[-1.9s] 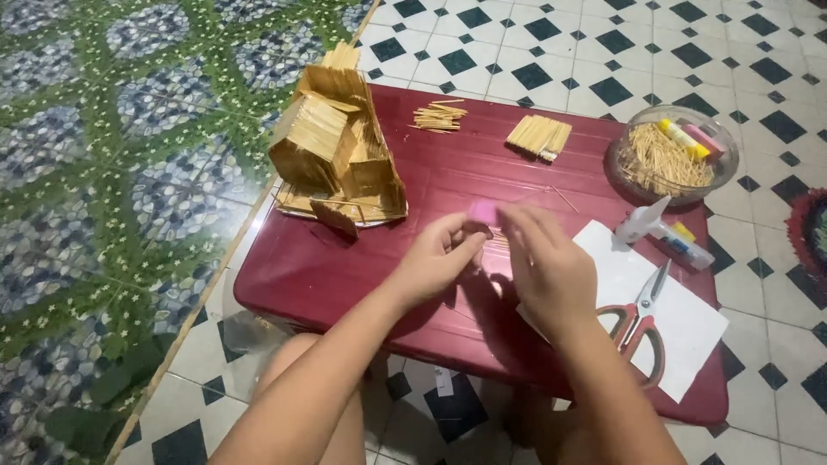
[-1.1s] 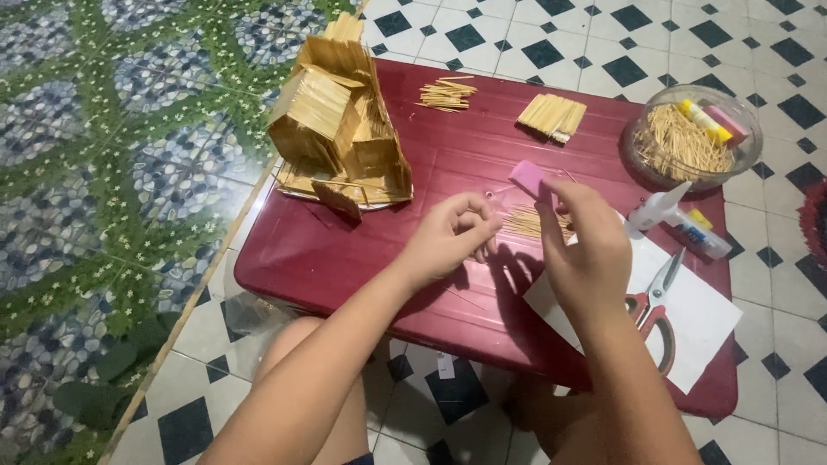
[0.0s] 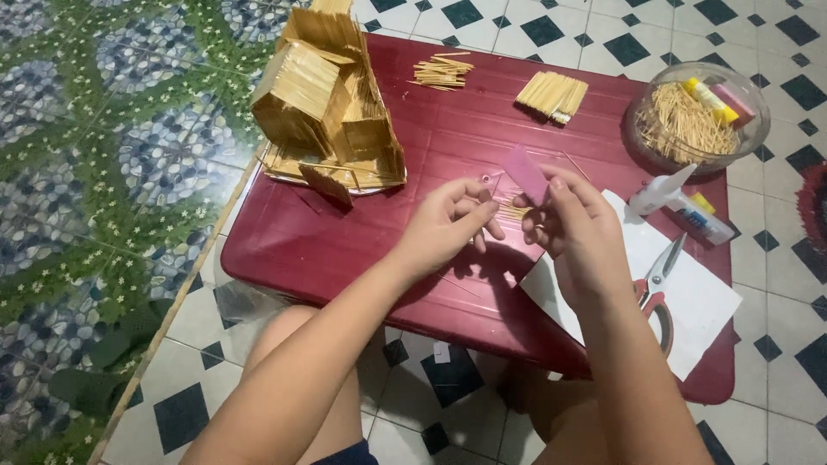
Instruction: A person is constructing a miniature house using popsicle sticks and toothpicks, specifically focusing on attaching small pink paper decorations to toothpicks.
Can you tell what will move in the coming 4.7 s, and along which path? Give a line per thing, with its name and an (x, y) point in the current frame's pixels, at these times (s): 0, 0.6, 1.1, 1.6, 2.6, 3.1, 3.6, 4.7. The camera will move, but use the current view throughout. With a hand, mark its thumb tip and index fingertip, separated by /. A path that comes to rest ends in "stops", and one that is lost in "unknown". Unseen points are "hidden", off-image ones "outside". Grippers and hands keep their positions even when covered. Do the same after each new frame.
pink sanding block: (526, 174) (532, 170) (506, 183) (525, 174) (532, 174) (528, 182) (554, 160) (512, 185)
right hand: (558, 182)/(539, 170) (544, 190)/(552, 164) (524, 200)/(519, 173) (540, 189)/(548, 168) (544, 198)/(556, 173) (539, 206)/(551, 179) (563, 183)/(575, 159) (522, 203)/(536, 173)

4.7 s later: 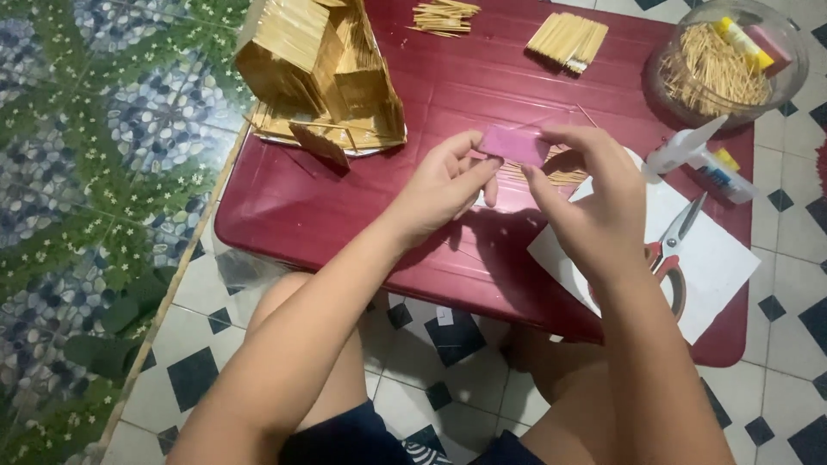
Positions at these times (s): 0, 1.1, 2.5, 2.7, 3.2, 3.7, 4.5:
pink sanding block: (513, 145) (521, 136) (540, 123) (514, 145) (573, 109) (569, 110) (525, 137)
left hand: (494, 166)/(502, 151) (507, 175)/(515, 154) (500, 174)/(511, 188) (506, 179)/(518, 183) (502, 167)/(506, 138) (508, 176)/(525, 162) (503, 160)/(515, 169)
right hand: (525, 165)/(541, 129) (527, 162)/(539, 131) (551, 149)/(556, 115) (537, 169)/(531, 134) (578, 137)/(590, 101) (572, 141)/(586, 103) (534, 159)/(539, 126)

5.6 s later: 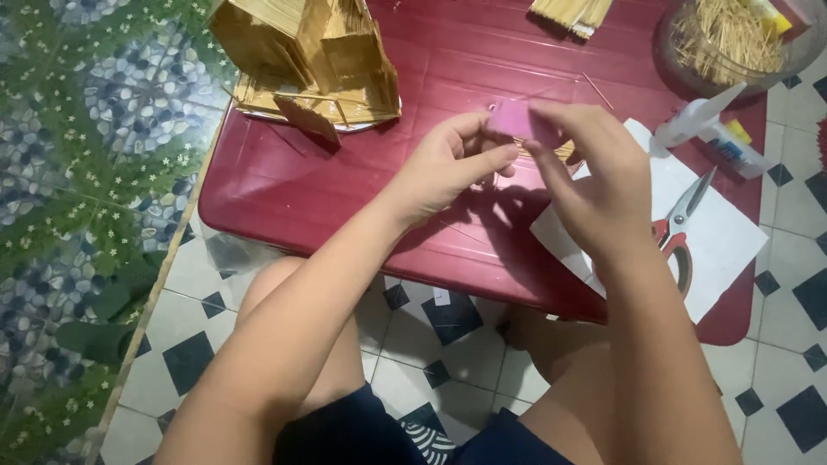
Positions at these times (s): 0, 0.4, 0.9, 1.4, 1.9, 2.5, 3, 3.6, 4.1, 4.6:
pink sanding block: (513, 119) (529, 109) (542, 109) (543, 108) (527, 113) (537, 105) (527, 113) (516, 120) (554, 91) (516, 114)
single wooden toothpick: (498, 168) (510, 156) (511, 146) (509, 147) (501, 157) (501, 150) (500, 161) (498, 167) (506, 150) (496, 155)
left hand: (511, 159)/(520, 135) (518, 157)/(516, 156) (515, 159)/(518, 150) (512, 148)/(521, 146) (513, 141)/(528, 144) (505, 149)/(522, 150) (515, 150)/(524, 148) (511, 152)/(526, 134) (511, 143)/(516, 144) (512, 140)/(516, 118)
right hand: (530, 151)/(533, 105) (538, 137)/(542, 99) (550, 137)/(555, 98) (556, 134)/(558, 100) (539, 143)/(541, 101) (548, 135)/(553, 92) (541, 139)/(541, 102) (530, 147)/(532, 106) (565, 126)/(574, 82) (531, 137)/(538, 98)

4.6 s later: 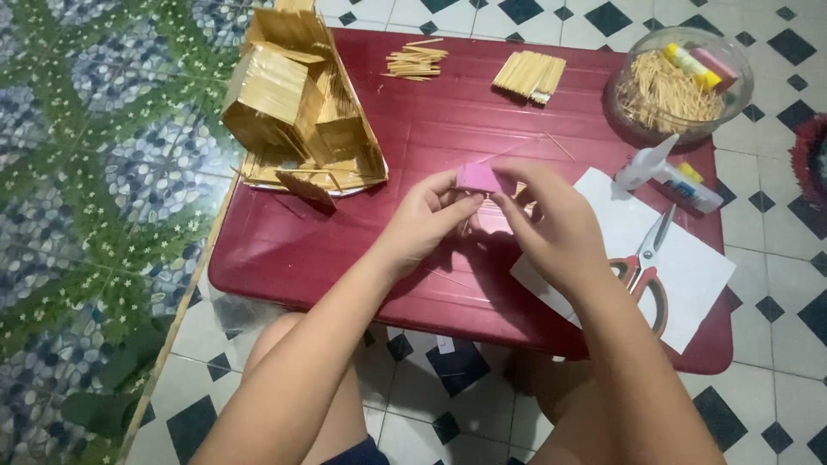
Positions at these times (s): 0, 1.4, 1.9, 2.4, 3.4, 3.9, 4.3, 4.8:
pink sanding block: (481, 177) (493, 163) (480, 165) (518, 154) (507, 157) (506, 165) (486, 174) (507, 163)
single wooden toothpick: (470, 209) (460, 178) (443, 173) (451, 171) (458, 174) (459, 173) (447, 170) (445, 176)
left hand: (482, 197)/(484, 179) (466, 181)/(468, 171) (452, 169)/(447, 170) (451, 169)/(444, 170) (456, 170)/(446, 182) (454, 169)/(447, 178) (445, 163)/(440, 168) (456, 170)/(446, 164)
right hand: (495, 194)/(496, 164) (504, 183)/(507, 155) (486, 187)/(499, 159) (515, 173)/(537, 153) (500, 176)/(523, 172) (499, 183)/(518, 182) (480, 194)/(504, 191) (497, 184)/(521, 181)

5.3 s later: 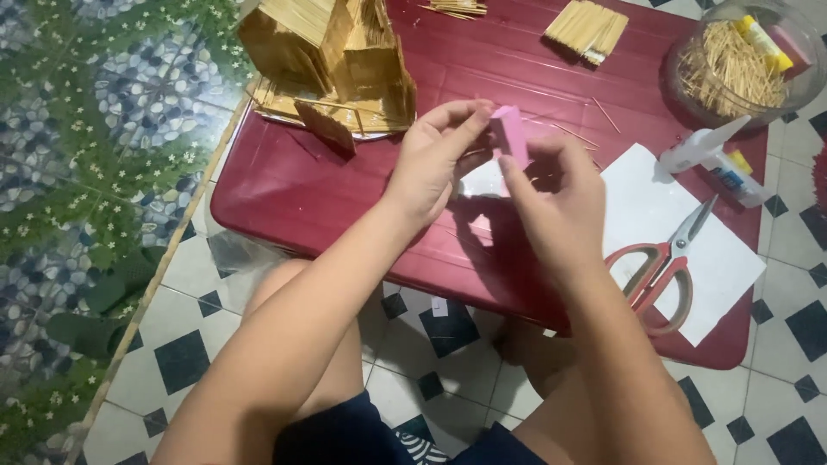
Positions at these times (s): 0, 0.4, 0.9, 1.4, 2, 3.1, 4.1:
pink sanding block: (510, 134) (544, 119) (516, 136) (568, 106) (553, 110) (540, 119) (537, 130)
single wooden toothpick: (481, 119) (505, 126) (507, 129) (510, 132) (515, 132) hidden hidden
left hand: (493, 105)/(491, 100) (492, 128)/(510, 129) (494, 150)/(508, 145) (495, 143)/(512, 137) (502, 146)/(512, 141) (502, 156)/(527, 149) (517, 156)/(528, 144)
right hand: (496, 160)/(522, 146) (545, 144)/(567, 117) (518, 153)/(541, 127) (560, 130)/(587, 111) (552, 132)/(576, 113) (548, 147)/(554, 119) (542, 152)/(556, 123)

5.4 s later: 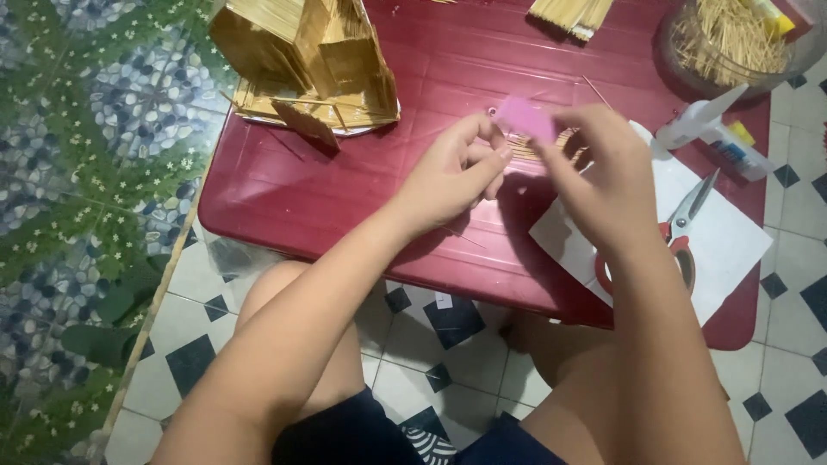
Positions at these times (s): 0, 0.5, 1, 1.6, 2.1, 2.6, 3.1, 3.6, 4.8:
pink sanding block: (526, 120) (545, 101) (537, 104) (534, 109) (510, 123) (552, 103) (497, 210) (486, 212) hidden
single wooden toothpick: hidden hidden hidden (494, 134) (488, 137) (478, 133) (477, 110) (483, 151) (450, 173)
left hand: (501, 158)/(508, 149) (492, 146)/(507, 141) (485, 142)/(505, 144) (497, 144)/(495, 146) (497, 139)/(490, 140) (465, 117)/(480, 125) (470, 114)/(485, 106) (479, 148)/(493, 141) (433, 169)/(430, 159)
right hand: (533, 140)/(549, 121) (544, 135)/(557, 112) (546, 130)/(562, 111) (545, 142)/(559, 118) (523, 158)/(532, 130) (545, 137)/(570, 126) (512, 231)/(519, 200) (485, 197)/(488, 121) (454, 208)/(453, 145)

